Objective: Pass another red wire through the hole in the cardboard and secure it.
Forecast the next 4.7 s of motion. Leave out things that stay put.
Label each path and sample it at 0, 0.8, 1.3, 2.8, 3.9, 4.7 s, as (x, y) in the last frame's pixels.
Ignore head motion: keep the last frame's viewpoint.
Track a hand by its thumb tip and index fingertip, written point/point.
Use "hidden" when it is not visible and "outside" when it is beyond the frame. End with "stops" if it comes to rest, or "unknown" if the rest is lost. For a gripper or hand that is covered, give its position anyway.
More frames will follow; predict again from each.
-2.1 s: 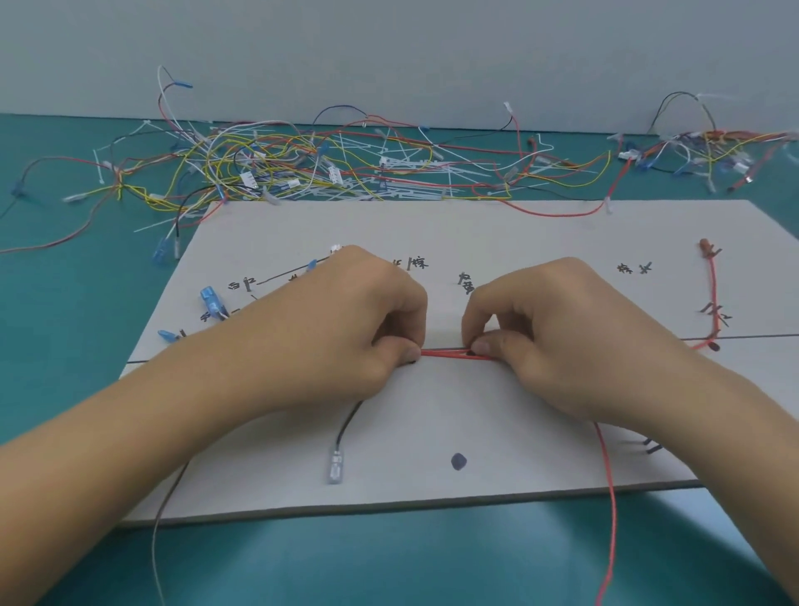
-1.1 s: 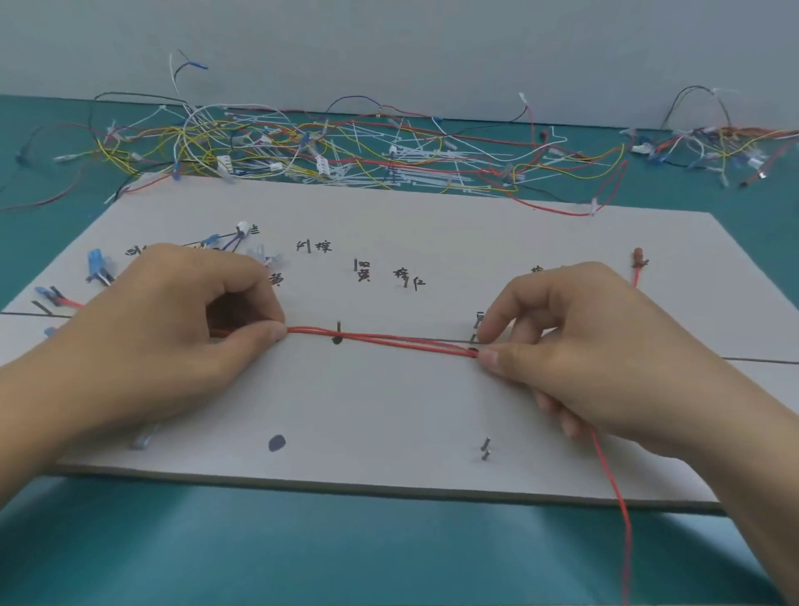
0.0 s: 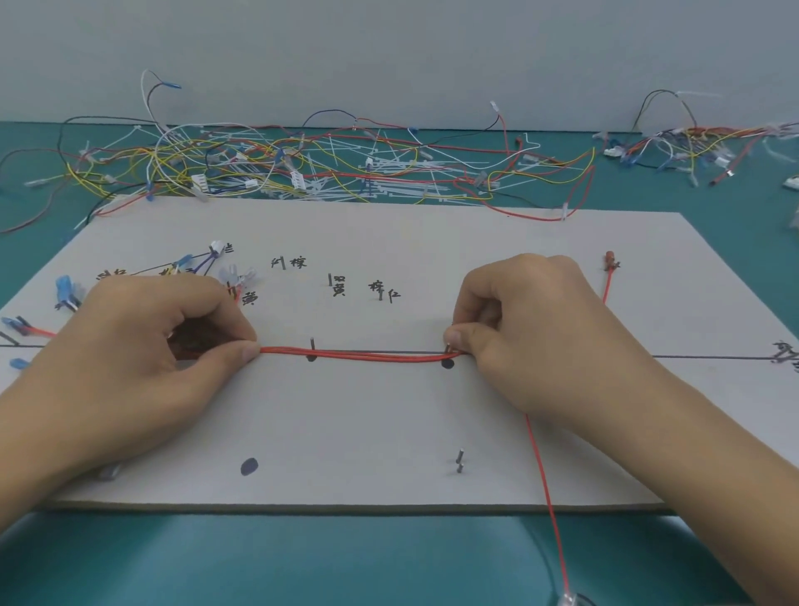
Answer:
white cardboard wiring board: (390, 352) (360, 334) (357, 335) (355, 332) (308, 326) (308, 323)
red wire with dark end leads: (381, 356) (357, 338) (431, 328) (436, 330) (256, 328) (263, 328)
left hand: (252, 348)/(249, 341) (225, 347)/(243, 321) (419, 324)/(425, 309) (414, 322)/(414, 325) (450, 319)/(468, 324) (479, 320)/(418, 221)
right hand: (448, 326)/(460, 335) (458, 333)/(473, 339) (473, 325)/(484, 328) (535, 255)/(544, 251) (517, 234)/(478, 255) (461, 241)/(472, 257)

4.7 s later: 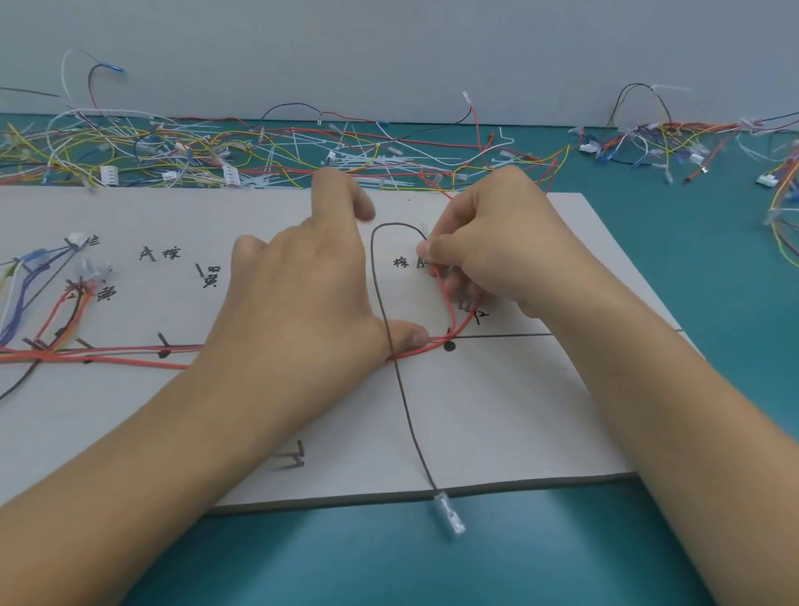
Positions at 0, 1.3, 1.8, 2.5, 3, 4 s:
white cardboard wiring board: (247, 342) (247, 342) (247, 342) (247, 342) (247, 342) (167, 339)
red wire with dark end leads: (197, 349) (398, 345) (205, 349) (243, 350) (244, 349) (332, 321)
left hand: (441, 335)/(370, 226) (381, 346)/(393, 344) (448, 374)/(472, 376) (460, 343)/(449, 332) (455, 326)/(447, 333) (333, 327)/(337, 320)
right hand: (425, 245)/(437, 263) (429, 258)/(407, 264) (472, 235)/(439, 214) (536, 349)/(540, 368) (583, 330)/(595, 323) (523, 308)/(535, 316)

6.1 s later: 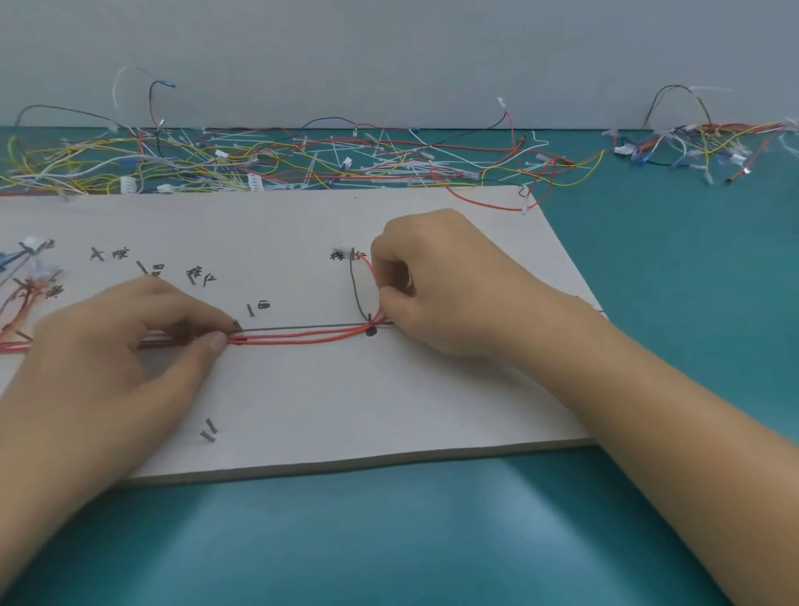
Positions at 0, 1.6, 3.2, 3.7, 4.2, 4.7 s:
white cardboard wiring board: (194, 331) (491, 339) (577, 340) (577, 340) (577, 340) (486, 335)
red wire with dark end leads: (243, 337) (485, 343) (627, 350) (461, 351) (438, 347) (347, 336)
left hand: (206, 333)/(212, 315) (114, 334)/(111, 332) (289, 386)/(283, 390) (405, 384)/(407, 335) (430, 351)/(429, 339) (337, 340)/(338, 328)
right hand: (391, 285)/(391, 292) (532, 323)/(514, 321) (382, 452)/(373, 429) (469, 370)/(487, 358) (453, 339)/(451, 347) (366, 322)/(371, 326)

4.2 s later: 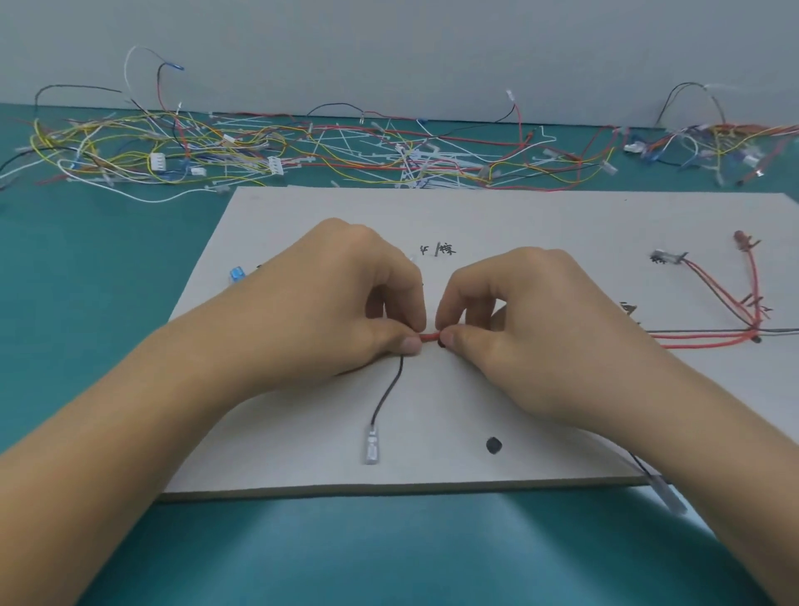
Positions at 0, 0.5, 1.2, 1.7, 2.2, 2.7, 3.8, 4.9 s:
white cardboard wiring board: (568, 335) (478, 326) (477, 325) (477, 325) (477, 325) (477, 325) (477, 325) (539, 327)
red wire with dark end leads: (431, 337) (340, 322) (454, 328) (456, 328) (420, 320) (403, 317) (391, 319) (437, 328)
left hand: (422, 341)/(421, 329) (330, 326)/(331, 314) (359, 373)/(369, 374) (359, 386)/(371, 389) (379, 394)/(371, 389) (374, 360)/(352, 343) (357, 324)/(357, 316) (425, 326)/(414, 317)
right hand: (446, 329)/(444, 337) (359, 309)/(364, 313) (507, 403)/(477, 389) (515, 420)/(477, 409) (484, 412)/(432, 402) (437, 363)/(431, 365) (420, 312)/(416, 325) (460, 315)/(478, 317)

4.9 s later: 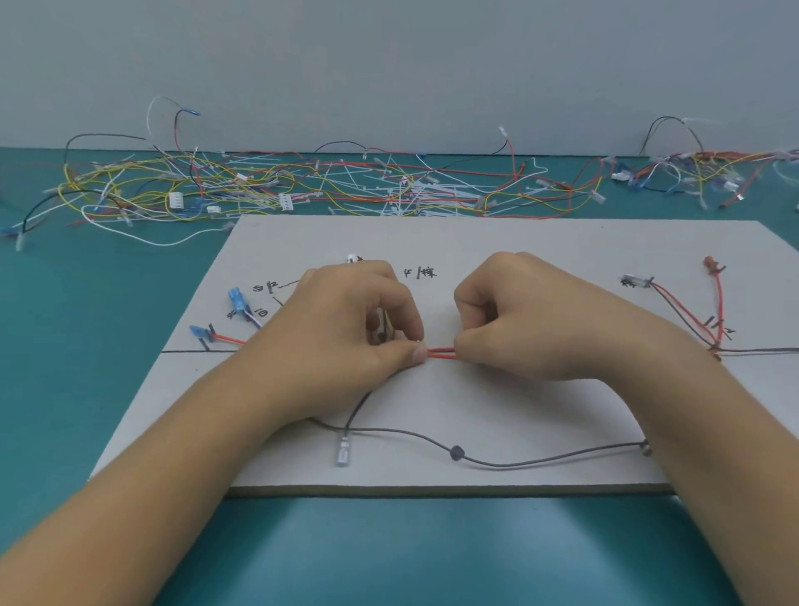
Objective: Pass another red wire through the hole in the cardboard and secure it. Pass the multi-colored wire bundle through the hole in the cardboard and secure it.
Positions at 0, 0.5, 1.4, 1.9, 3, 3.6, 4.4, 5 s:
red wire with dark end leads: (443, 352) (459, 353) (526, 355) stops
multi-colored wire bundle: (212, 194) (262, 186) (382, 155) (393, 128) (381, 189) (374, 167) (323, 178) (489, 171)
left hand: (432, 352)/(423, 343) (317, 198)/(285, 190) (451, 128)/(431, 114) (322, 153)/(333, 154) (301, 200)/(303, 158) (218, 219)/(266, 204) (308, 184)/(322, 175) (223, 180)/(251, 180)
right hand: (465, 340)/(482, 341) (475, 339)/(478, 347) (385, 165)/(390, 152) (505, 74)/(492, 111) (559, 155)/(560, 163) (566, 110)/(568, 107) (347, 212)/(325, 172) (506, 32)/(547, 57)

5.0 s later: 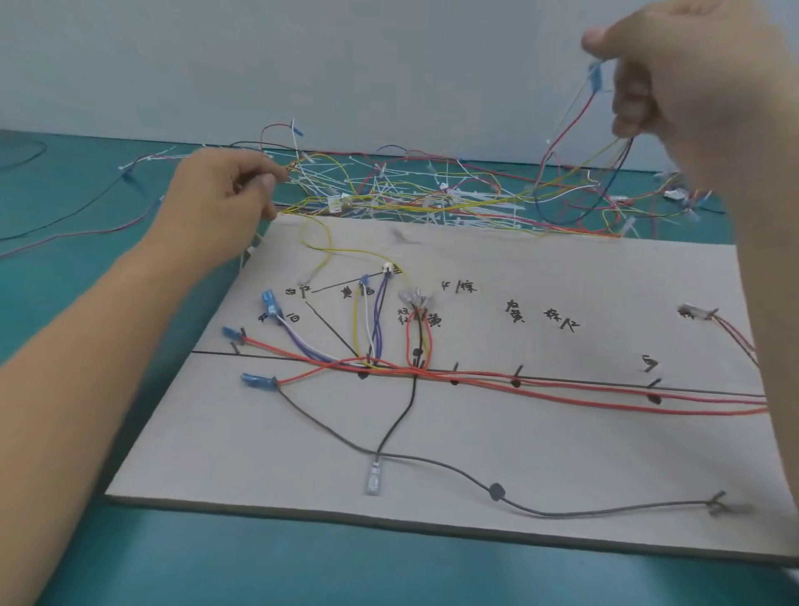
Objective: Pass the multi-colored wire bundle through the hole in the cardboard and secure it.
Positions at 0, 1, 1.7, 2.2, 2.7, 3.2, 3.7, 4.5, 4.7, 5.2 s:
multi-colored wire bundle: (549, 185) (450, 97) hidden hidden hidden hidden hidden hidden hidden hidden
tangled red, yellow and white wires: (549, 222) (549, 222) hidden hidden hidden hidden hidden hidden hidden (594, 187)
left hand: (263, 178)/(291, 180) (501, 194)/(504, 152) unknown
right hand: (579, 36)/(625, 64) (506, 41)/(489, 36) unknown

